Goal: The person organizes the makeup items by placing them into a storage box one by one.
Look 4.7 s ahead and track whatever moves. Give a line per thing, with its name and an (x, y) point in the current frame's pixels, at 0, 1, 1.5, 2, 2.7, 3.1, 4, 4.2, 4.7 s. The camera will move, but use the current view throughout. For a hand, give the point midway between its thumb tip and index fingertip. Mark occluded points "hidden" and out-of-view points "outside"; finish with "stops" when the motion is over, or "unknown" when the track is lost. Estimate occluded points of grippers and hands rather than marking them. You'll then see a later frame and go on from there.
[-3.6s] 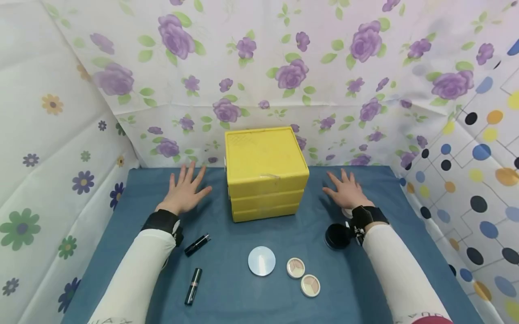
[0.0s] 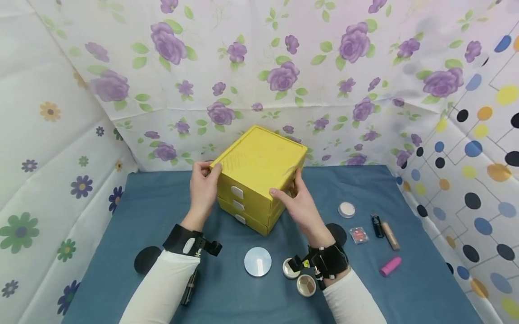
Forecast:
yellow storage box: (257, 176) (255, 176) (261, 174) (265, 170) stops
yellow drawer with white handle: (238, 192) (244, 195) (261, 192) (267, 187) (269, 183) (269, 183) (268, 183) (269, 185) (269, 190)
left hand: (215, 164) (218, 165) (227, 168) (234, 162) stops
right hand: (281, 176) (279, 181) (293, 172) (298, 165) (305, 165) (289, 182) (261, 184) (262, 188) (263, 197)

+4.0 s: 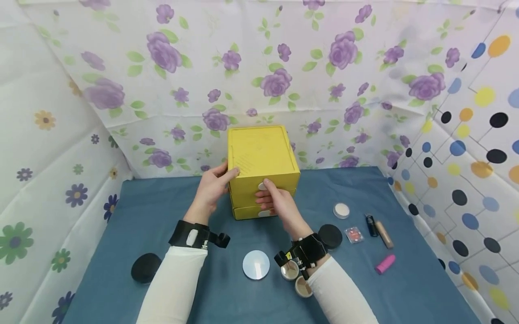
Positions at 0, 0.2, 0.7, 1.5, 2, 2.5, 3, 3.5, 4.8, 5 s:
yellow drawer with white handle: (264, 185) (265, 188) (265, 192) (266, 197) stops
right hand: (257, 187) (258, 190) (260, 199) (259, 208) (260, 211) (260, 212) (260, 211) (262, 212) (333, 208) (353, 211)

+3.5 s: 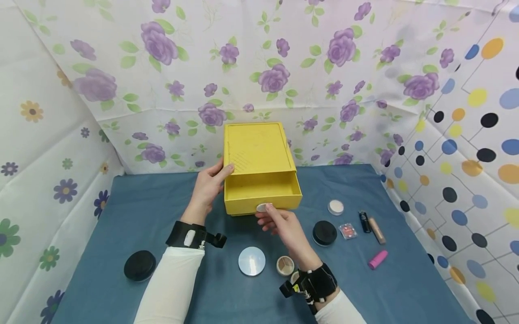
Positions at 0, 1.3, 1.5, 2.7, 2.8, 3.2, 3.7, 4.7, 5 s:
beige concealer tube: (377, 230) (377, 230) (377, 230) (378, 229) (379, 228) (378, 227) (383, 227) (335, 196) (318, 181)
right hand: (259, 209) (329, 205) (348, 208) (373, 226) (372, 226) (373, 227) (377, 222) (327, 191) (311, 177)

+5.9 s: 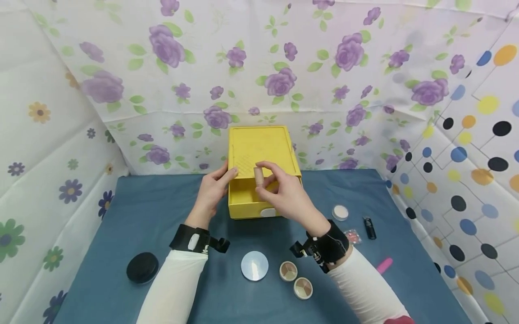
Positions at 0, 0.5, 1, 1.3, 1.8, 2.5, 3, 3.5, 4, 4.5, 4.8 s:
beige concealer tube: (259, 178) (259, 180) (249, 185) (240, 190) (243, 193) (236, 199) stops
right hand: (254, 176) (254, 180) (242, 186) (232, 188) (235, 191) (228, 184) (229, 185) (233, 185) (244, 187) (274, 185) (302, 181)

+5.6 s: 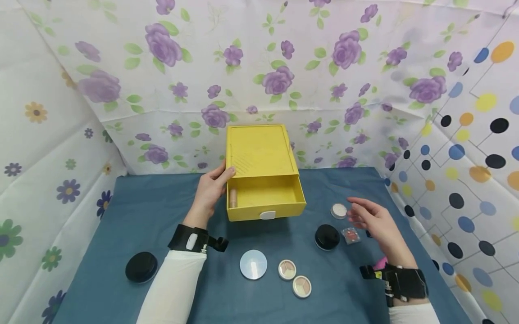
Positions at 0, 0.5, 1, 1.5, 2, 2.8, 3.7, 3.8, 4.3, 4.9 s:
pink lipstick tube: (381, 265) (381, 265) (379, 266) (379, 264) (379, 266) (383, 266) (376, 255) (371, 253) (348, 235) (315, 215)
right hand: (345, 200) (367, 227) (378, 257) (373, 260) (375, 259) (380, 258) (371, 250) (367, 248) (345, 228) (314, 209)

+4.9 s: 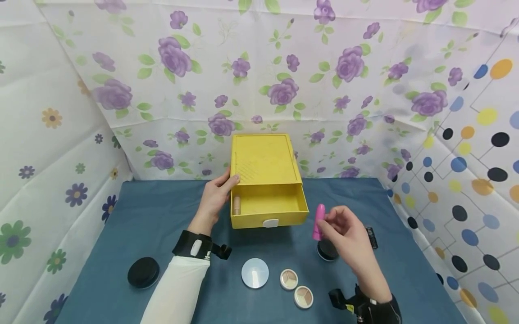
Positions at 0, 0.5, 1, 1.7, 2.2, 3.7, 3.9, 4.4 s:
pink lipstick tube: (319, 222) (288, 201) (276, 195) (256, 200) (248, 202) (244, 206) stops
right hand: (318, 217) (287, 198) (273, 194) (248, 203) (241, 205) (237, 197) (239, 196) (250, 194)

